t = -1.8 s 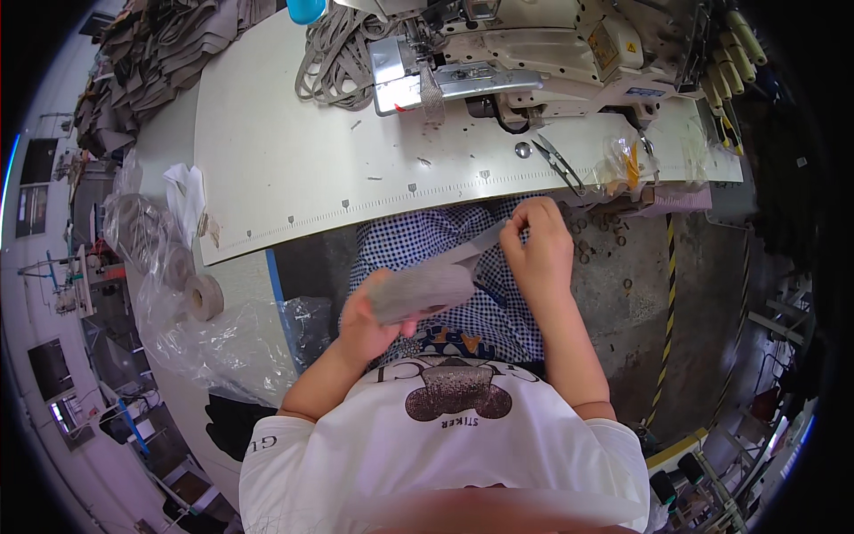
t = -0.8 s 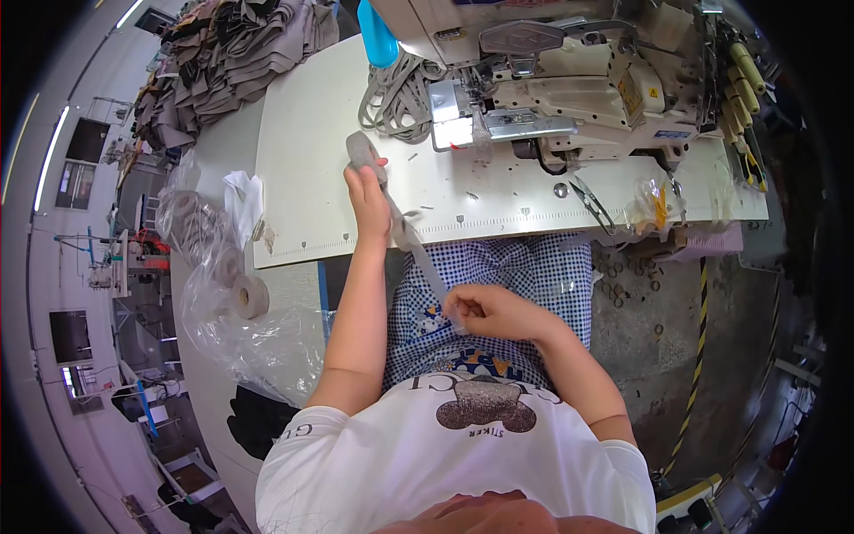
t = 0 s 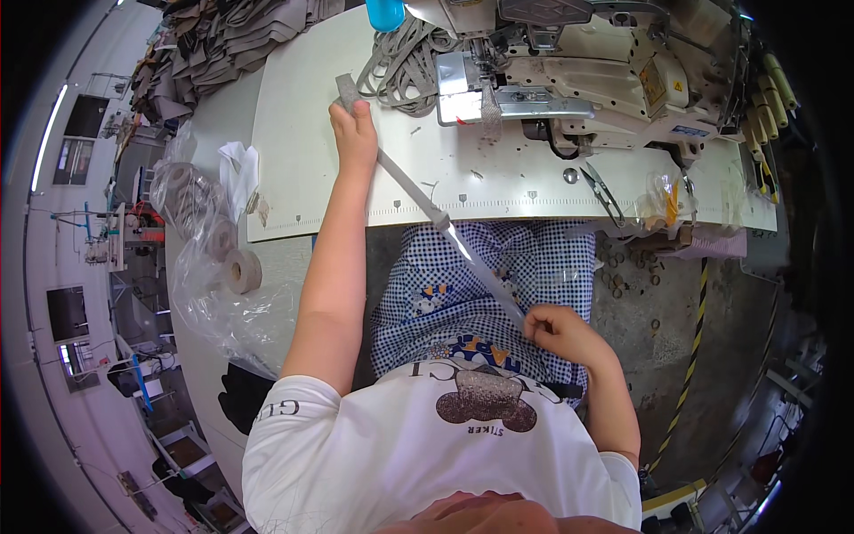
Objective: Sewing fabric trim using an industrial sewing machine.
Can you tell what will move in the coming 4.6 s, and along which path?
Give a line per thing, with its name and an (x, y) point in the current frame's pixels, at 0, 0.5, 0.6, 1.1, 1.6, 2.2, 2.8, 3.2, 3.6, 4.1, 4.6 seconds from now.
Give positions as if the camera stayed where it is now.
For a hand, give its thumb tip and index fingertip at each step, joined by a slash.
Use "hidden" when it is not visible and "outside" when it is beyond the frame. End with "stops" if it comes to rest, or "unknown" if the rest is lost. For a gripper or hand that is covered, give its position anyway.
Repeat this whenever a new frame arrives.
dark metal thread snips: (602, 192) (602, 192) (602, 192) (602, 192) (602, 192) (602, 192) (595, 196) (485, 292) (469, 258) (509, 239) (535, 205)
left hand: (358, 102)/(353, 107) (353, 102)/(338, 105) (355, 104)/(339, 106) (363, 123)/(354, 122) (427, 218)/(421, 213) (452, 234)/(444, 231) (453, 239)/(448, 236) (455, 232)/(450, 229) (459, 245)/(457, 240) (459, 239)/(463, 229) (472, 173)/(478, 155)
right hand: (538, 337)/(532, 336) (552, 338)/(549, 335) (553, 339)/(550, 336) (553, 320)/(543, 314) (562, 308)/(551, 299) (631, 283)/(626, 268) (595, 201)/(602, 194) (483, 256)/(467, 272) (472, 251)/(458, 271) (483, 233)/(484, 219) (505, 202)/(505, 201)

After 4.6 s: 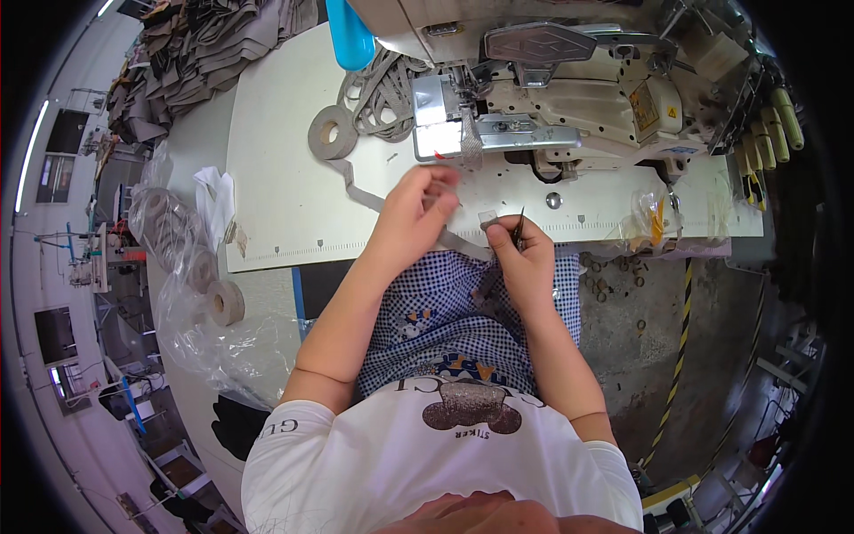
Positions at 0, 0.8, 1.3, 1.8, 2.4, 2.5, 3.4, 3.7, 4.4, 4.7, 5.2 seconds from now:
roll of grey fabric tape: (332, 133) (332, 133) (332, 133) (332, 133) (332, 133) (332, 133) (396, 312) (518, 328) (636, 410) (713, 481) hidden
dark metal thread snips: (518, 232) (514, 226) (509, 228) (508, 232) (590, 200) (587, 197) (605, 215) stops
grey fabric trim strip: (471, 142) (478, 172) (473, 164) (477, 165) (480, 163) (479, 162) (474, 185) (474, 185) (485, 209) (469, 208) (512, 237)
right hand: (487, 230)/(486, 228) (486, 215)/(483, 217) (485, 214)/(481, 218) (484, 222)/(481, 218) (596, 213)/(601, 185) (593, 212)/(597, 186) (445, 341)/(441, 315) (514, 344)/(523, 313) (622, 421)/(629, 394) (704, 486)/(719, 473) unknown

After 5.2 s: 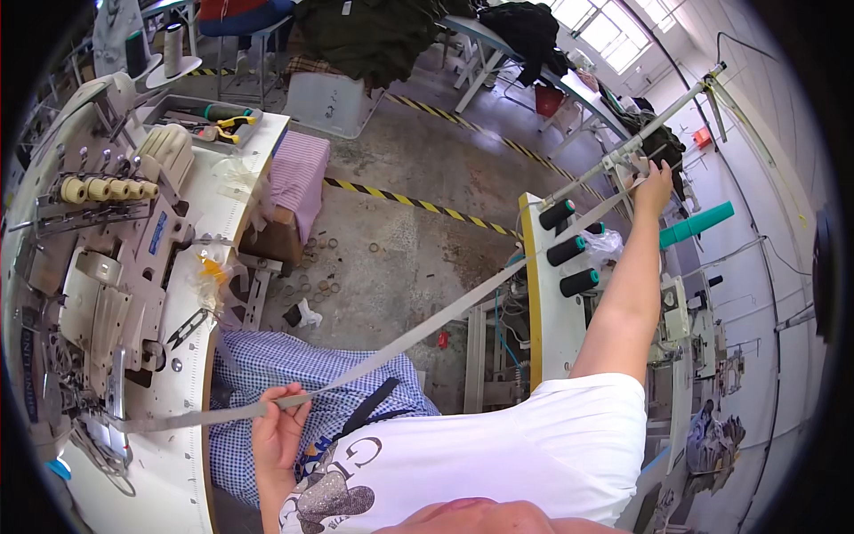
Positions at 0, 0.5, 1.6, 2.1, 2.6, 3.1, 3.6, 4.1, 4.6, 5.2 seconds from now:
grey fabric trim strip: (187, 419) (170, 408) (152, 381) (148, 381) (146, 381) (145, 377) (146, 378) (145, 377) (146, 378) (148, 390)
left hand: (263, 403)/(278, 385) (246, 474)/(254, 443) (79, 386)/(84, 368) (75, 369)/(87, 376) (69, 371)/(82, 374) (70, 370)/(82, 372) (68, 368)/(81, 365) (67, 369)/(80, 365) (67, 369)/(79, 362) (105, 428)/(105, 433)
right hand: (647, 165)/(656, 153) (352, 274)/(330, 265) (137, 405)/(149, 419) (137, 408)/(149, 421) (136, 410)/(149, 423) (136, 407)/(148, 421) (137, 409)/(147, 422) (135, 409)/(147, 422) (136, 410)/(147, 422) (143, 420)/(146, 426)

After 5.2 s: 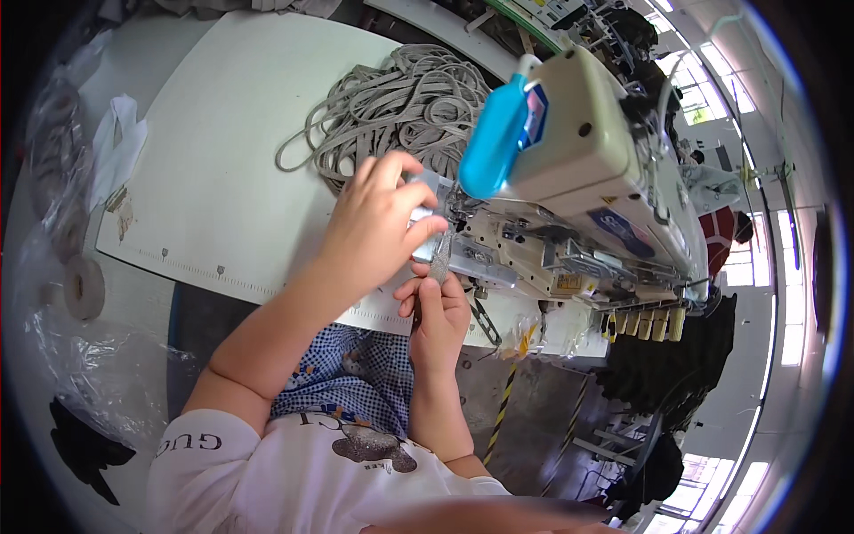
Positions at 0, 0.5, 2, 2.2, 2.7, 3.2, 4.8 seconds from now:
grey fabric trim strip: (439, 267) (438, 267) (455, 264) stops
left hand: (439, 220)/(426, 209) (424, 270)/(419, 270) (497, 171)/(496, 178) (498, 169)/(498, 175) (501, 164)/(503, 174) (500, 163)/(502, 175) (505, 147)/(496, 167)
right hand: (431, 276)/(415, 269) (419, 278)/(409, 272) (452, 277)/(430, 272) stops

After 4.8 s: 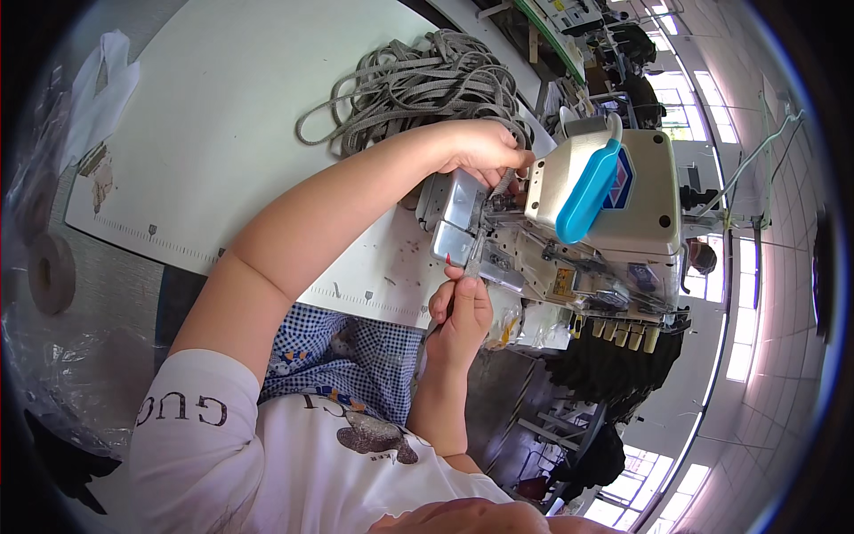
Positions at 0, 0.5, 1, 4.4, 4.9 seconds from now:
left hand: (538, 164)/(520, 177) (532, 169)/(520, 180) (527, 177)/(523, 181) (519, 158)/(531, 161) (527, 178)/(521, 178)

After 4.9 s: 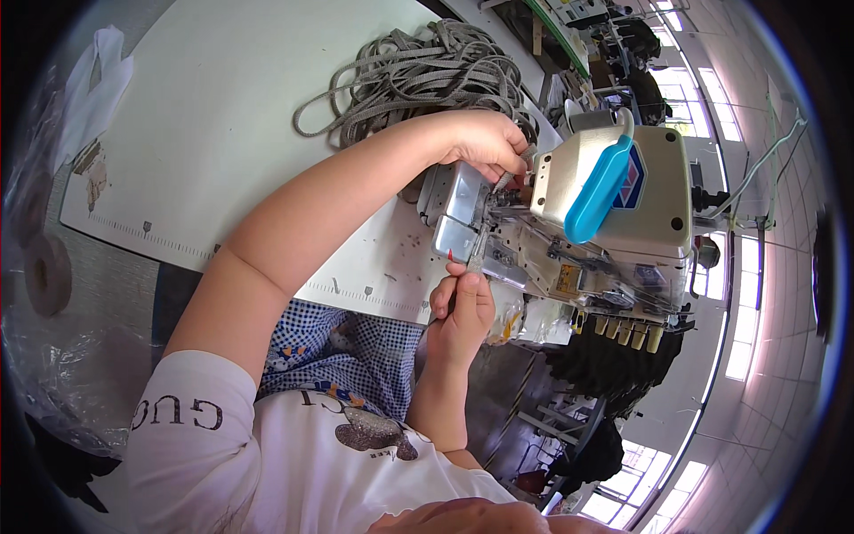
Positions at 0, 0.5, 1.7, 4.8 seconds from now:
left hand: (533, 173)/(526, 172) (532, 168)/(525, 172) (534, 164)/(528, 171) (536, 149)/(535, 157)

